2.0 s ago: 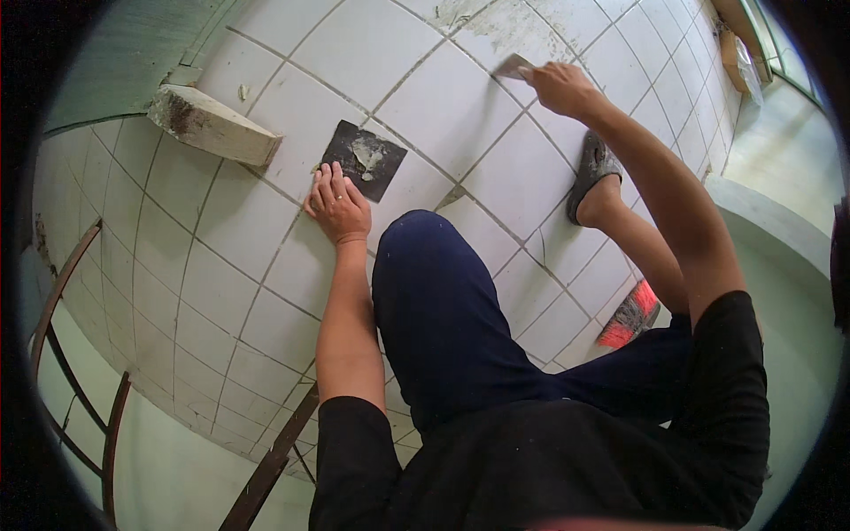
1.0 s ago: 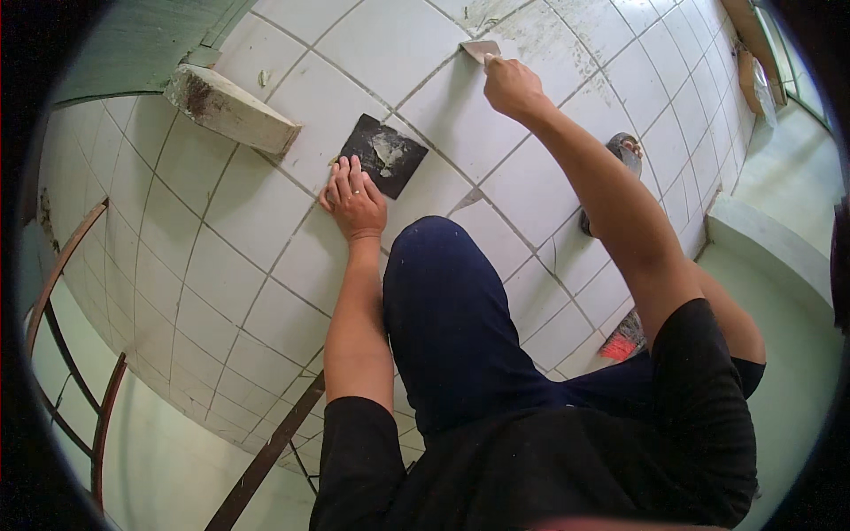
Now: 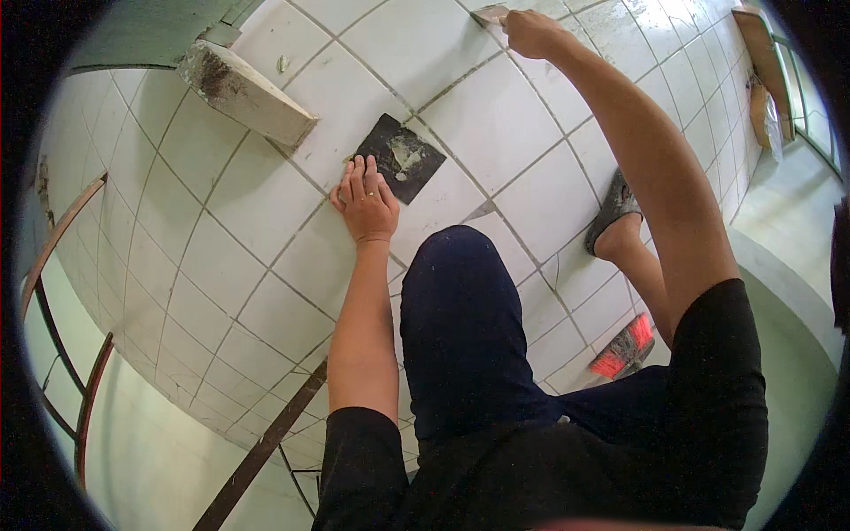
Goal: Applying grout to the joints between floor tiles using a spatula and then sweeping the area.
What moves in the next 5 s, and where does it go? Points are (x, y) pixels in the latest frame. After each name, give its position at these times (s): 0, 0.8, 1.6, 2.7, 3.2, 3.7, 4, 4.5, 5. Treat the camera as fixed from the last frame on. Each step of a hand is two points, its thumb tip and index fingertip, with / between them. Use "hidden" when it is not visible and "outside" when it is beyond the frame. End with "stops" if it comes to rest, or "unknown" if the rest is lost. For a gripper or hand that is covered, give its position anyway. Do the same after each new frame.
metal putty knife: (497, 17) (518, 60) (516, 31) (535, 39) (558, 151) (534, 121) (573, 39) (577, 44) (571, 40)
wide black scraper with grout: (400, 158) (388, 163) (377, 172) (376, 164) (384, 152) (382, 162) (396, 155) (397, 153) (389, 157)
left hand: (380, 175)/(372, 156) (368, 182)/(359, 163) (381, 175)/(372, 154) (358, 186)/(351, 166) (368, 181)/(357, 156) (369, 188)/(357, 164) (380, 181)/(367, 157) (381, 178)/(372, 155) (374, 182)/(362, 158)
right hand: (519, 34)/(521, 37) (529, 74)/(521, 68) (554, 51)/(542, 38) (534, 71)/(532, 58) (559, 189)/(562, 166) (533, 153)/(535, 139) (575, 55)/(572, 57) (577, 64)/(574, 62) (571, 59)/(566, 54)

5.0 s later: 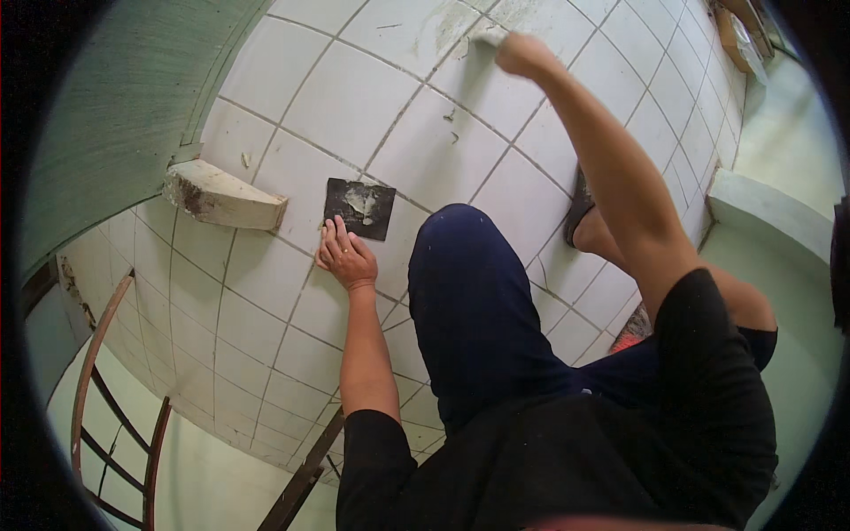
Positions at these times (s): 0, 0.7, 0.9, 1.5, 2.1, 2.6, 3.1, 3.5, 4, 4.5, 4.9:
metal putty knife: (493, 40) (451, 106) (482, 14) (483, 28) (491, 75) (496, 95) (496, 119) (513, 97) (509, 61) (523, 31) (527, 100)
wide black scraper with grout: (359, 208) (347, 220) (369, 200) (361, 206) (343, 219) (407, 166) (396, 170) (398, 167) (398, 166) (412, 156) (398, 167)
left hand: (352, 234)/(336, 216) (341, 247)/(326, 228) (361, 226)/(346, 207) (353, 234)/(339, 215) (337, 245)/(323, 228) (398, 149)/(386, 131) (362, 173)/(350, 170) (367, 170)/(357, 167) (363, 169)/(357, 168) (377, 156)/(371, 156) (364, 167)/(357, 167)
right hand: (497, 60)/(495, 55) (465, 126)/(458, 111) (485, 30)/(490, 26) (494, 48)/(493, 47) (505, 104)/(484, 71) (499, 119)/(496, 111) (506, 143)/(501, 131) (527, 116)/(520, 104) (519, 79)/(504, 68) (526, 48)/(523, 47) (539, 122)/(530, 109)

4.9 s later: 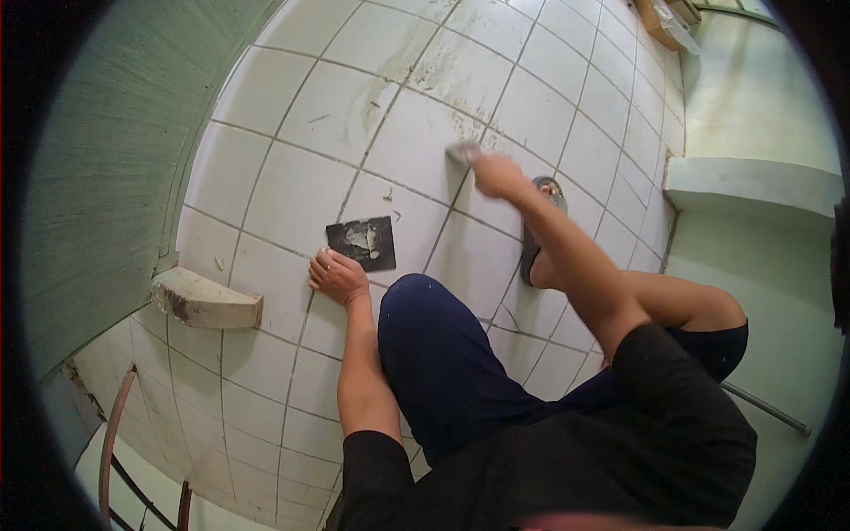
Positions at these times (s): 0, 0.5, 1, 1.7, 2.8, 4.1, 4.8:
metal putty knife: (467, 155) (443, 155) (464, 203) (487, 96) (505, 128) (521, 185) (464, 211)
wide black scraper with grout: (361, 244) (358, 248) (359, 247) (376, 228) (366, 235) (357, 244) (359, 242)
left hand: (330, 250)/(325, 249) (327, 254)/(321, 254) (328, 254)/(322, 252) (344, 234)/(337, 231) (334, 242)/(329, 241) (326, 253)/(321, 251) (328, 250)/(323, 249)
right hand: (482, 174)/(473, 163) (455, 169)/(448, 160) (475, 219)/(471, 208) (498, 116)/(498, 122) (512, 150)/(511, 151) (531, 208)/(524, 196) (474, 231)/(466, 214)

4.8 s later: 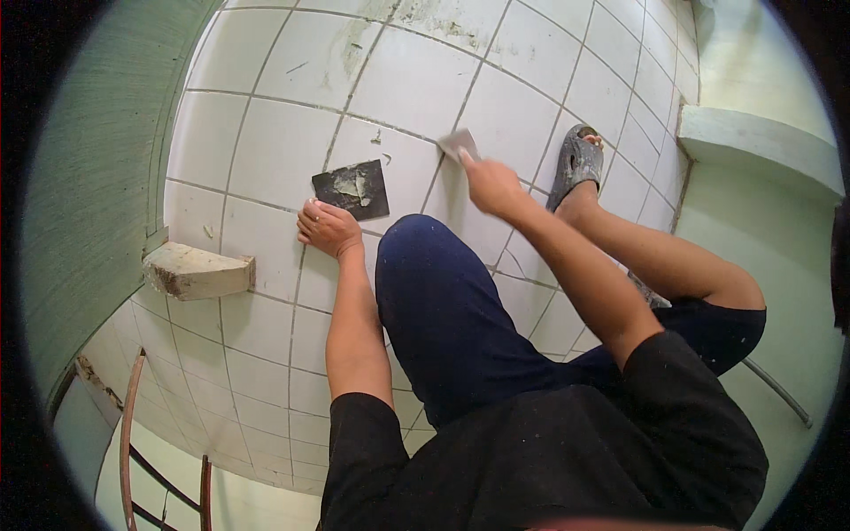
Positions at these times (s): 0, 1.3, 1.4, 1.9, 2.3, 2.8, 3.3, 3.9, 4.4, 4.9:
metal putty knife: (462, 150) (506, 51) (534, 72) (502, 44) outside (415, 8) (468, 20) (451, 11) (520, 40) outside
wide black scraper with grout: (351, 190) (353, 190) (352, 191) (353, 191) (366, 177) (360, 185) (353, 192) stops
left hand: (318, 201)/(313, 201) (320, 201)/(315, 199) (320, 201)/(315, 199) (322, 202)/(315, 199) (333, 189)/(326, 185) (328, 194)/(321, 190) stops
right hand: (474, 171)/(465, 153) (525, 61)/(508, 51) (547, 80)/(532, 70) (516, 51)/(506, 47) (466, 11)/(461, 8) (436, 17)/(431, 15) (490, 27)/(477, 23) (472, 17)/(460, 15) (543, 39)/(531, 35) (469, 2)/outside

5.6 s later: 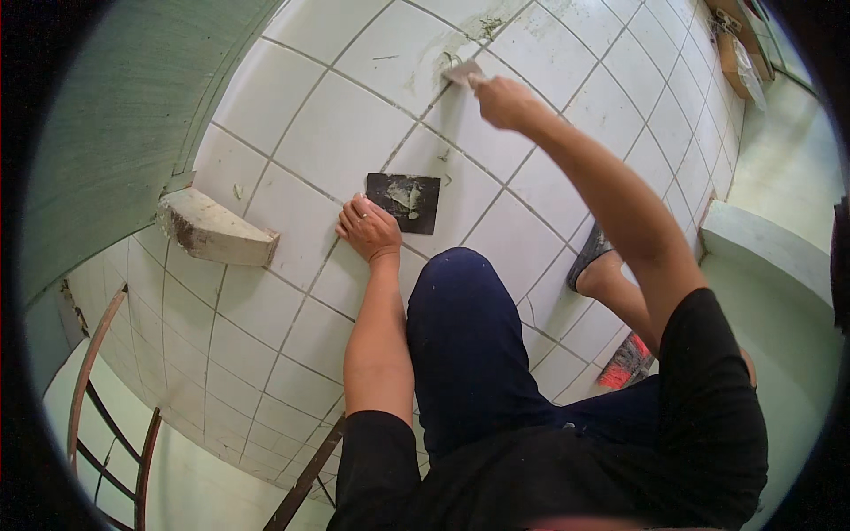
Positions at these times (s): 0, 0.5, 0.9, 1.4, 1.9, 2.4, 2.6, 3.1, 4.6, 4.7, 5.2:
metal putty knife: (469, 77) (419, 111) (432, 104) (448, 100) (417, 118) (411, 126) (424, 47) (444, 23) (386, 73) (398, 134) (451, 217)
wide black scraper with grout: (402, 202) (390, 210) (392, 208) (401, 204) (391, 208) (397, 205) (418, 189) (427, 182) (404, 196) (395, 205) (399, 204)
left hand: (366, 202)/(359, 196) (359, 207)/(350, 202) (352, 212)/(345, 207) (362, 207)/(355, 202) (358, 208)/(350, 203) (361, 207)/(354, 202) (369, 199)/(362, 194) (368, 201)/(360, 195) (359, 207)/(353, 205) (361, 204)/(355, 204) (364, 197)/(358, 199)
right hand: (481, 103)/(475, 93) (433, 120)/(423, 111) (439, 116)/(417, 102) (456, 108)/(439, 97) (438, 129)/(419, 116) (421, 137)/(417, 121) (423, 84)/(415, 81) (428, 61)/(426, 65) (391, 112)/(392, 101) (421, 161)/(409, 133) (487, 238)/(458, 215)

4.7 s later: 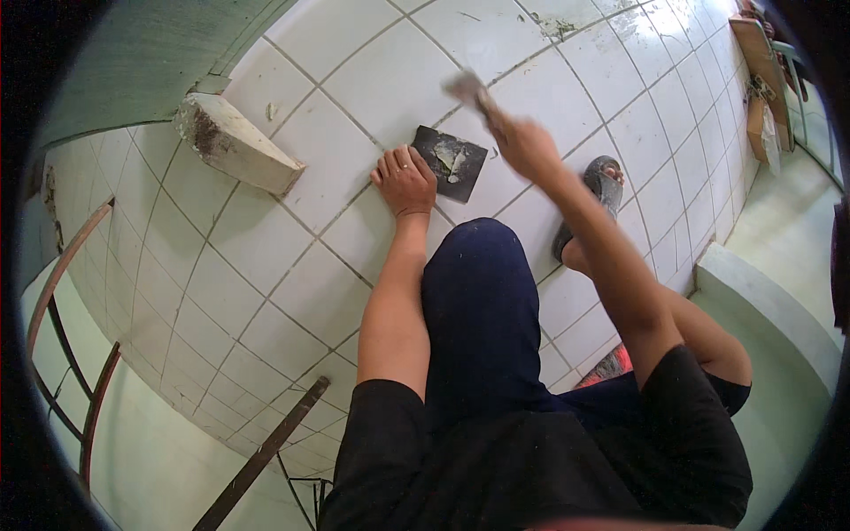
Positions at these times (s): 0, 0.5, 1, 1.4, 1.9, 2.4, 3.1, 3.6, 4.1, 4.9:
metal putty knife: (474, 94) (495, 191) (492, 176) (486, 181) (523, 174) (485, 193) (494, 188) (488, 181) (487, 189) (477, 183)
right hand: (489, 127)/(484, 98) (523, 221)/(503, 191) (504, 192)/(503, 201) (492, 186)/(513, 213) (527, 198)/(518, 168) (515, 220)/(493, 180) (499, 191)/(513, 209) (496, 188)/(508, 207) (489, 190)/(501, 210) (492, 211)/(483, 179)

